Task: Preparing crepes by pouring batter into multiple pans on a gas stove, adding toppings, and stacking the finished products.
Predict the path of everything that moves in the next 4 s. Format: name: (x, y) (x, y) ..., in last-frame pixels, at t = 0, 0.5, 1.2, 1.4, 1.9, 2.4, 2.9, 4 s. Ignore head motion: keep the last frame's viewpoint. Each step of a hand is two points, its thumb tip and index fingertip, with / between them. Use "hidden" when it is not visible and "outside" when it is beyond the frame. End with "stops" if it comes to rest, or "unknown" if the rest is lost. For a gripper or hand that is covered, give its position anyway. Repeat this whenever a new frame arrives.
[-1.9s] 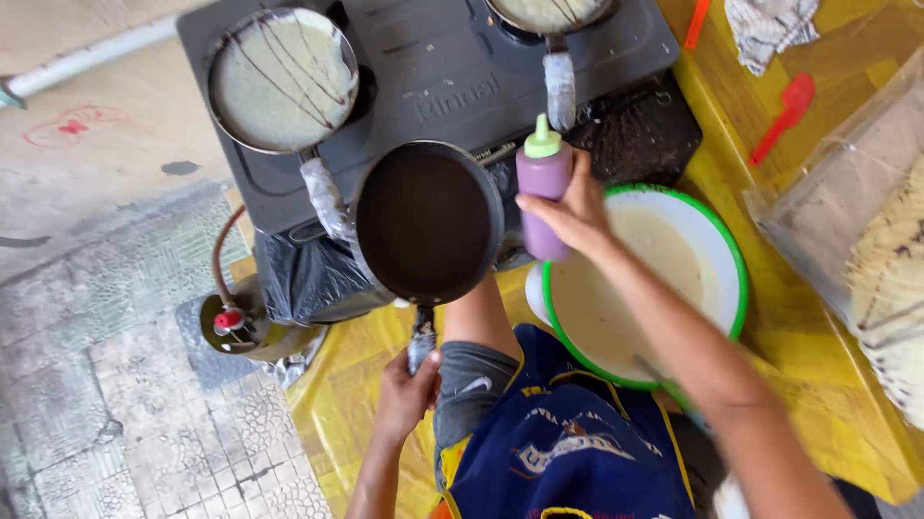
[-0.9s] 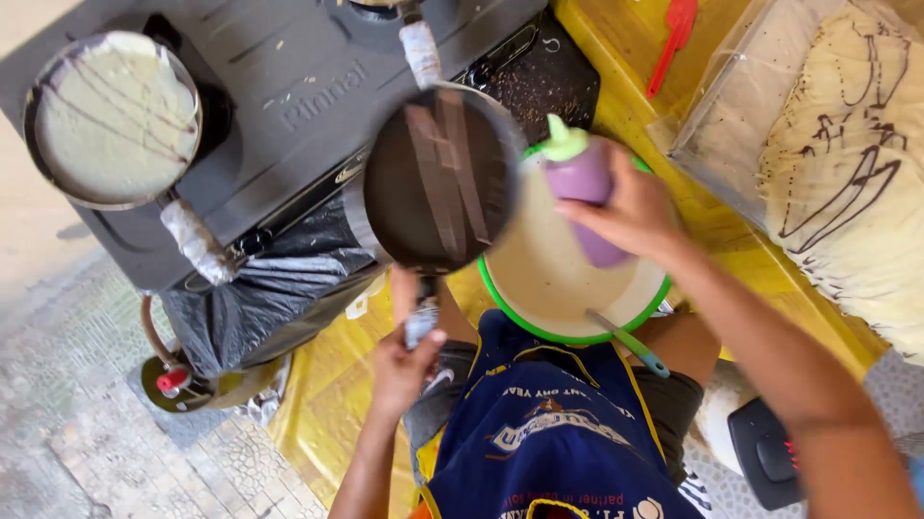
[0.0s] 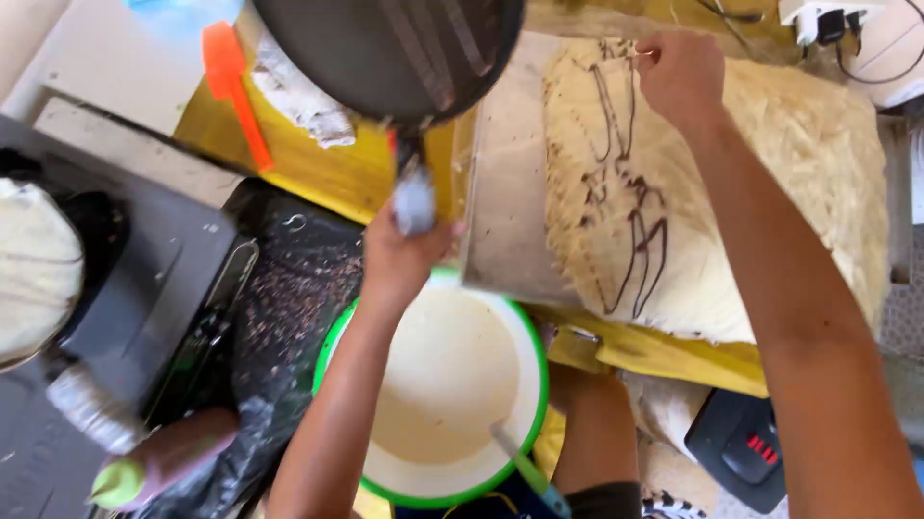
small black frying pan with wrapped handle: (390, 36) (556, 6) (319, 350) (332, 412) (378, 400) (394, 414) (365, 406) (466, 425)
ladle with green handle: (525, 466) (525, 466) (525, 466) (519, 418) (539, 418) (483, 473) (458, 451) (525, 418)
left hand: (463, 223)/(425, 223) (581, 104)/(554, 105) (401, 506)/(379, 502) outside (351, 517)/outside (372, 504)/outside outside outside
right hand: (643, 51)/(638, 49) (607, 56)/(613, 53) (514, 471)/(526, 425) (528, 444)/(534, 410) (613, 443)/(622, 447) outside/(566, 491) (566, 507)/(547, 491) (591, 488)/(597, 456)

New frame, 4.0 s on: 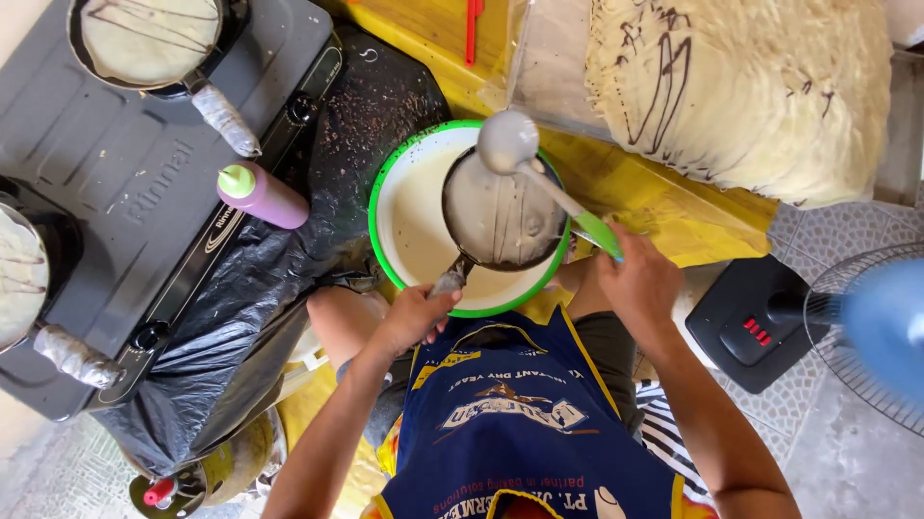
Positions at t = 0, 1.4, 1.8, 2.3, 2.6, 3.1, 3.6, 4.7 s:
small black frying pan with wrapped handle: (504, 208) (481, 208) (448, 203) (477, 232) (463, 232) (432, 225) (364, 136) (162, 18)
small black frying pan with wrapped handle: (147, 32) (147, 32) (147, 32) (147, 32) (147, 32) (147, 32) outside outside
ladle with green handle: (556, 192) (527, 197) (566, 210) (535, 286) (535, 288) (548, 293) stops
thin crepe with chocolate stripes: (149, 32) (149, 32) (149, 32) (149, 32) (149, 32) (149, 32) outside hidden
thin crepe with chocolate stripes: (504, 208) (481, 208) (448, 203) hidden hidden hidden (365, 137) (163, 18)
left hand: (456, 294)/(448, 309) (435, 300)/(432, 319) (423, 301)/(396, 313) (404, 308)/(406, 321) (404, 308)/(406, 317) (432, 300)/(416, 315) (387, 222)/(395, 246) (391, 217)/(446, 228)
right hand: (604, 253)/(613, 226) (574, 258)/(582, 228) (609, 268)/(621, 248) (573, 309)/(555, 288) (551, 300)/(549, 283) (359, 146)/(360, 132) (212, 47)/(231, 64) (753, 40)/outside

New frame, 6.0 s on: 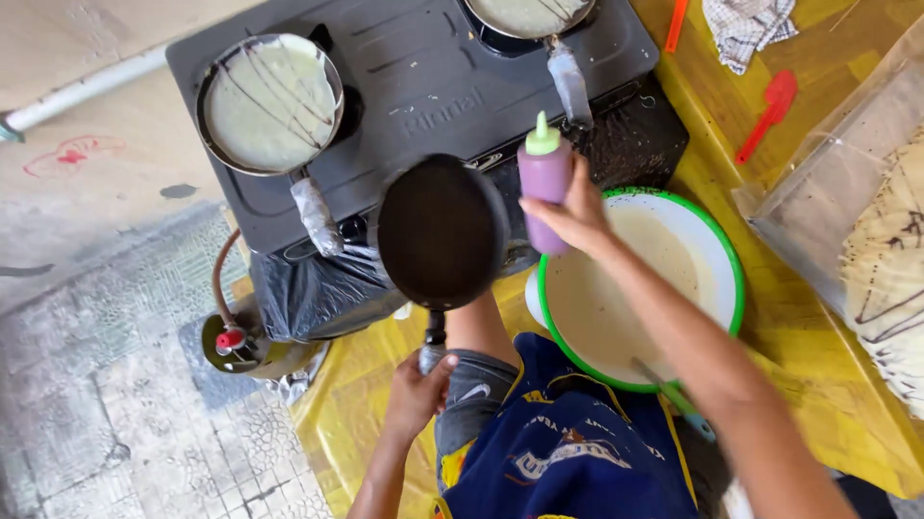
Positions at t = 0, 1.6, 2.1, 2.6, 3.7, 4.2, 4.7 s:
small black frying pan with wrapped handle: (440, 232) hidden hidden (410, 118) (636, 255) (650, 244) (646, 236)
purple squeeze bottle with green cap: (544, 187) (514, 171) stops
ladle with green handle: (670, 395) (670, 395) (670, 395) (670, 395) (756, 358) (748, 311) (771, 290)
right hand: (523, 209)/(567, 157) (611, 205)/(625, 167) outside outside (809, 419)/(814, 398) (797, 396)/(804, 366) (831, 394)/(838, 361)

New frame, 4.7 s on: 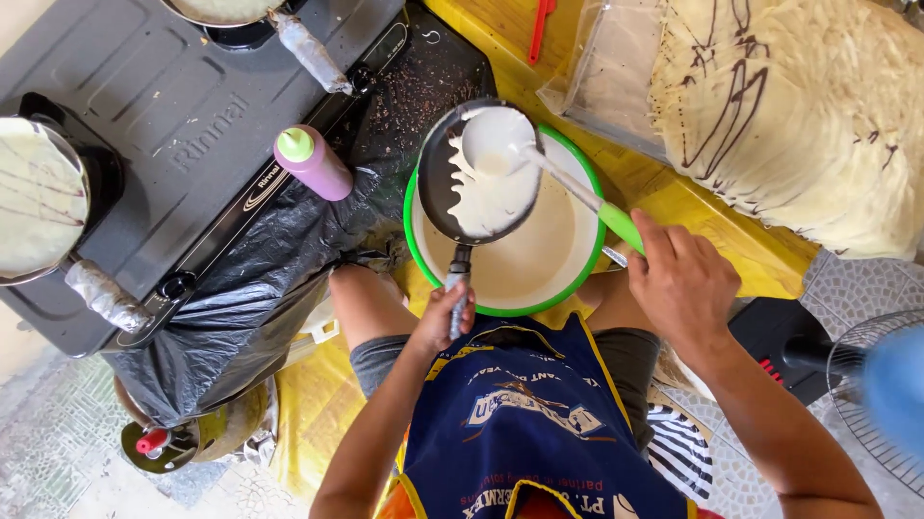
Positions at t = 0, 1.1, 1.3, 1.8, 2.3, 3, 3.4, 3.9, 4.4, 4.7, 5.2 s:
small black frying pan with wrapped handle: (479, 170) (537, 199) (541, 201) (520, 203) (511, 217) (511, 200) (447, 236) (139, 130) (23, 190) (27, 202) (27, 202)
small black frying pan with wrapped handle: (26, 199) (26, 199) (26, 199) (26, 199) (26, 199) (26, 199) (18, 200) outside (554, 115) (788, 39) outside
ladle with green handle: (563, 179) (619, 206) (623, 193) (566, 277) (558, 290) hidden hidden (576, 300) stops
thin crepe with chocolate stripes: (26, 199) (26, 199) (26, 199) (26, 199) (26, 199) (26, 199) (19, 200) outside (555, 115) (783, 39) (751, 40)
left hand: (464, 280)/(472, 297) (490, 298)/(481, 313) (488, 295)/(478, 312) (446, 292)/(418, 298) (435, 294)/(431, 301) (439, 286)/(437, 292) (388, 268)/(382, 283) (201, 271)/(226, 284) (81, 276)/(125, 280) (154, 350)/(223, 356) (285, 326)/(320, 348)
right hand: (649, 249)/(637, 218) (666, 280)/(676, 251) (671, 269)/(684, 243) (607, 306)/(600, 286) (583, 310)/(576, 290) (266, 318)/(264, 292) (82, 285)/(111, 298) (354, 184)/(295, 170) (631, 277)/(588, 252) (738, 201)/(735, 184) (803, 104)/(830, 55)

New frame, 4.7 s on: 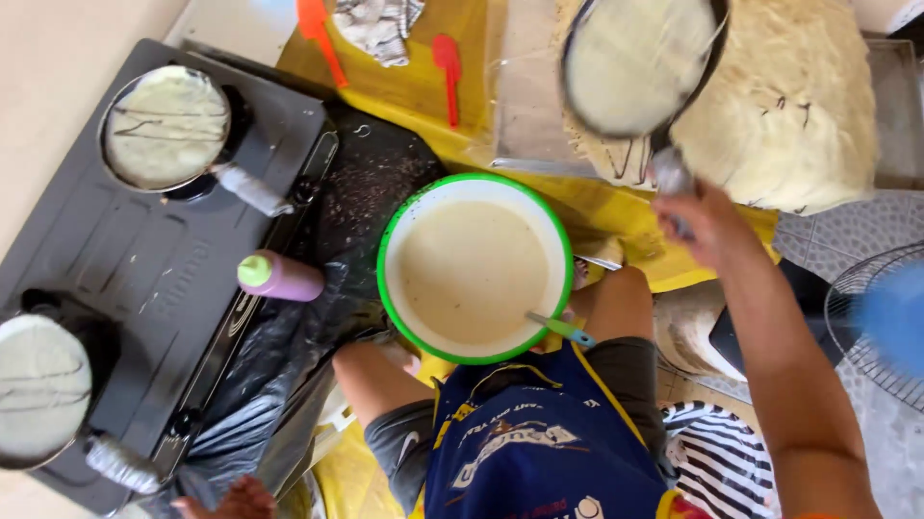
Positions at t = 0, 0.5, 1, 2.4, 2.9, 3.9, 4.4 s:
small black frying pan with wrapped handle: (644, 55) (627, 7) (400, 108) (455, 286) (293, 272) (412, 271) (434, 253)
purple squeeze bottle with green cap: (280, 275) (280, 275) (280, 275) (528, 305) (398, 237) (256, 304) (256, 304)
ladle with green handle: (557, 327) (557, 327) (557, 327) (557, 327) (557, 327) (541, 296) (543, 273)
thin crepe with chocolate stripes: (641, 55) (625, 55) (614, 56) (614, 56) (614, 56) (614, 56) hidden
left hand: (172, 489)/(239, 476) (290, 430)/(329, 441) (456, 338)/(435, 305) (466, 382)/(460, 400) (362, 398)/(353, 411) (421, 371)/(405, 396) (413, 344)/(386, 360)
right hand: (657, 203)/(652, 186) (699, 91)/(704, 44) (507, 210)/(502, 241) (506, 323)/(516, 276) (377, 262)/(396, 202) (577, 297)/(579, 304) (623, 287)/(609, 262)

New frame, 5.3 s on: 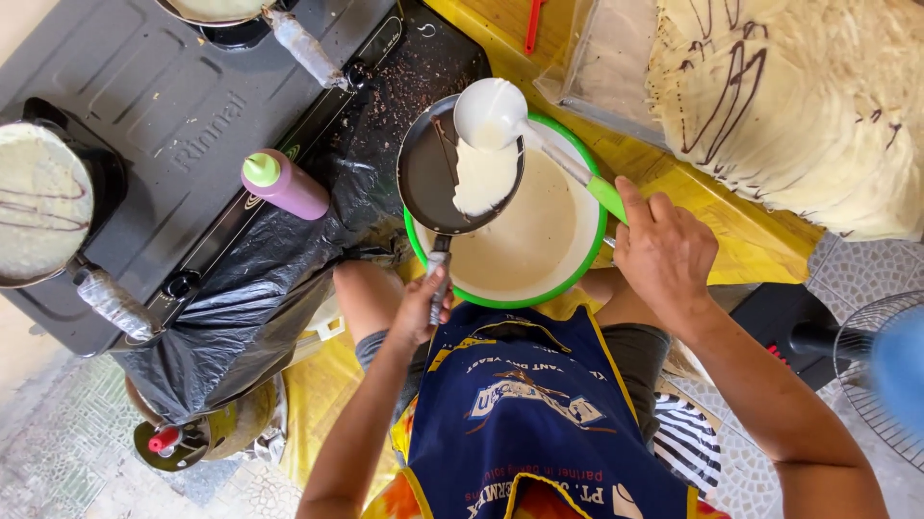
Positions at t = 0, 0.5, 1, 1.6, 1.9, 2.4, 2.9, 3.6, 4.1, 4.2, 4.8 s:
small black frying pan with wrapped handle: (217, 7) (217, 7) (217, 7) (217, 7) (217, 7) (217, 7) (217, 7) (217, 7) outside outside outside
small black frying pan with wrapped handle: (459, 164) (501, 139) (520, 194) (549, 179) (523, 191) (529, 194) (507, 190) (490, 188) (467, 210) (465, 197) outside
ladle with green handle: (556, 156) (540, 193) (558, 186) (622, 163) (618, 180) (612, 176) (560, 272) (559, 282) (566, 284) stops
left hand: (443, 265)/(448, 287) (478, 233)/(481, 260) (477, 261)/(458, 281) (487, 274)/(479, 292) (473, 272)/(462, 290) (476, 277)/(459, 288) (437, 265)/(410, 279) (416, 255)/(408, 267) (448, 288)/(437, 305) (450, 275)/(445, 295) (274, 48)/(292, 69)
right hand: (633, 223)/(622, 184) (624, 254)/(608, 221) (611, 248)/(611, 215) (671, 248)/(680, 212) (658, 252)/(667, 225) (650, 251)/(662, 223) (588, 295)/(580, 277) (572, 263)/(576, 243) (291, 21)/(305, 41) (272, 20)/(275, 43) (645, 104)/(607, 91)

